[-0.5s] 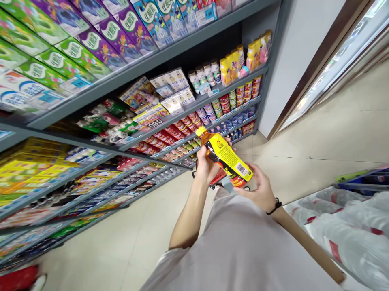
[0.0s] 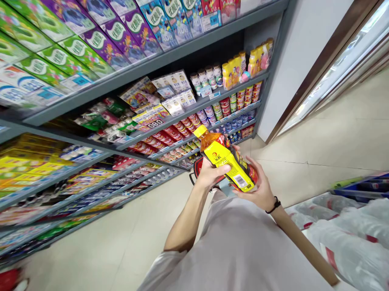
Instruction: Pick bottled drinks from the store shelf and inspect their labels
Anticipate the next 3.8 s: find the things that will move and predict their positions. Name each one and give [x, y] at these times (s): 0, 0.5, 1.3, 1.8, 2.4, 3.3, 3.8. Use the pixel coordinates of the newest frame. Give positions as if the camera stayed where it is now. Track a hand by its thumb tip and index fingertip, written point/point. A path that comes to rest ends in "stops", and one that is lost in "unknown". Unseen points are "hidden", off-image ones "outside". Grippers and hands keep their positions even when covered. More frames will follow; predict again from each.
yellow-capped energy drink bottle: [228, 162] [232, 167] [230, 175] [223, 170] [224, 168] [231, 173] [223, 171]
left hand: [232, 168]/[230, 142] [239, 186]/[238, 155] [239, 203]/[229, 162] [231, 186]/[229, 165] [237, 182]/[228, 159] [234, 171]/[222, 147] [231, 178]/[216, 150]
right hand: [233, 193]/[242, 163] [242, 198]/[239, 175] [252, 196]/[234, 183] [232, 191]/[236, 168] [235, 185]/[233, 167] [244, 171]/[226, 188] [227, 188]/[228, 174]

